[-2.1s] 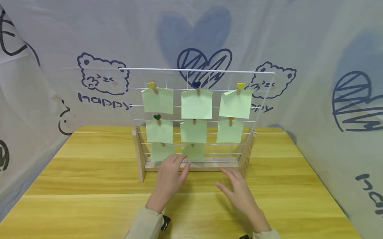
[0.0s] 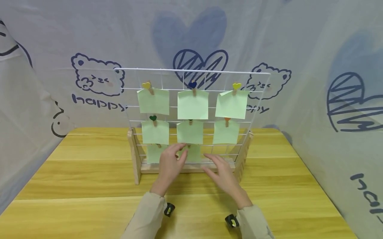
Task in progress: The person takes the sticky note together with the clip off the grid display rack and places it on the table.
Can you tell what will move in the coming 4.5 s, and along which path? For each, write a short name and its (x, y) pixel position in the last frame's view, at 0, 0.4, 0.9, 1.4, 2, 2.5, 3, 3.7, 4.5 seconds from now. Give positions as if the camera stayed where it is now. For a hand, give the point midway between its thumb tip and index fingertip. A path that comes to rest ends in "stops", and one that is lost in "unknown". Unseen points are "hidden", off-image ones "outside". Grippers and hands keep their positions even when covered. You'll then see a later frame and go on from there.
right hand: (201, 158) (200, 156) (198, 155) stops

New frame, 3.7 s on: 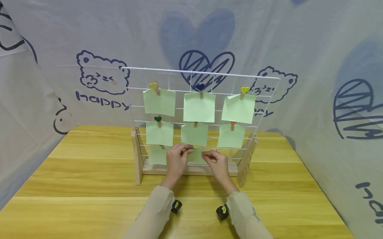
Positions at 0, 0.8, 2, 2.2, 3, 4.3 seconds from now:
light green sticky note: (196, 157) (196, 157) (206, 167) (209, 167) (221, 179) (244, 195)
white heart clip: (193, 150) (192, 151) (197, 154) (199, 156) (202, 159) (209, 165)
left hand: (192, 146) (191, 148) (197, 152) (199, 153) (201, 155) (207, 160)
right hand: (201, 153) (201, 155) (214, 165) (218, 166) (229, 176) (250, 191)

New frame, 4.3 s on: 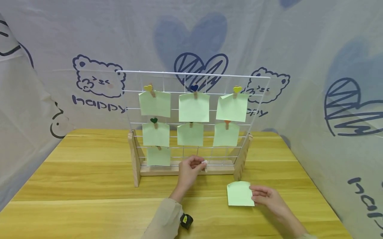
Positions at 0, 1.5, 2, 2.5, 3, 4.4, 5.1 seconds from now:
light green sticky note: (241, 194) (249, 202) stops
white heart clip: (205, 165) (221, 173) (225, 176) (226, 178) (228, 181) stops
left hand: (203, 160) (217, 167) (220, 170) (221, 171) (222, 174) (221, 177) (220, 174)
right hand: (247, 189) (259, 192) (259, 192) (259, 194) (258, 195) (255, 194) (251, 186)

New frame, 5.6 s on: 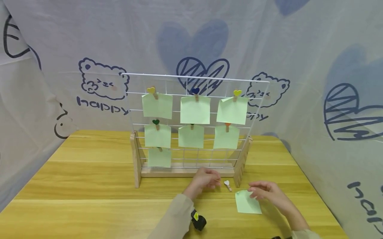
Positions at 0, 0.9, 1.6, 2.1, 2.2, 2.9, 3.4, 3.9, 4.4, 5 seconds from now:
left hand: (218, 174) (209, 166) (201, 163) (193, 161) (191, 161) (179, 155) (172, 151) (163, 145) (159, 147) (158, 146)
right hand: (247, 183) (237, 177) (225, 176) (217, 174) (214, 175) (196, 173) (188, 166) (182, 162) (176, 163) (172, 163)

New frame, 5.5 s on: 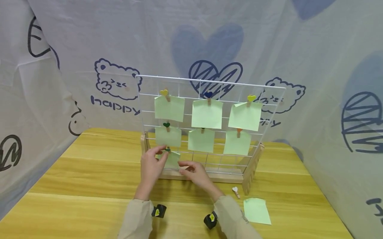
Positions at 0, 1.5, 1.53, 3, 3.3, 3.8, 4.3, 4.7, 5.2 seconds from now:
light green sticky note: (172, 161) (170, 162) (170, 162) (173, 169) (177, 172) (184, 176) (190, 181) (200, 185) (211, 191)
teal heart clip: (168, 151) (168, 154) (168, 154) (171, 155) (174, 155) (176, 156) (180, 158) (183, 160) (188, 162)
left hand: (168, 148) (168, 150) (168, 150) (173, 151) (175, 152) (178, 154) (181, 155) (183, 156) (188, 159)
right hand: (178, 164) (175, 163) (175, 163) (181, 168) (186, 171) (192, 174) (198, 178) (208, 183) (219, 189)

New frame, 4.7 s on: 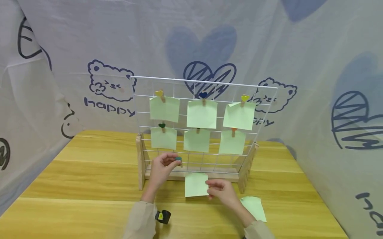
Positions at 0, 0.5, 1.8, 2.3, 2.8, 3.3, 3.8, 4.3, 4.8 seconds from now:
light green sticky note: (196, 185) (207, 190) (226, 206) (228, 209) stops
teal heart clip: (179, 161) (184, 163) (199, 174) (208, 180) (216, 183) (219, 185) (223, 187) (224, 189) (224, 190)
left hand: (179, 157) (184, 159) (197, 168) (206, 172) (213, 176) (216, 178) (219, 180) (219, 183) (219, 184)
right hand: (205, 183) (215, 189) (233, 204) (235, 208) (238, 210) (241, 207) stops

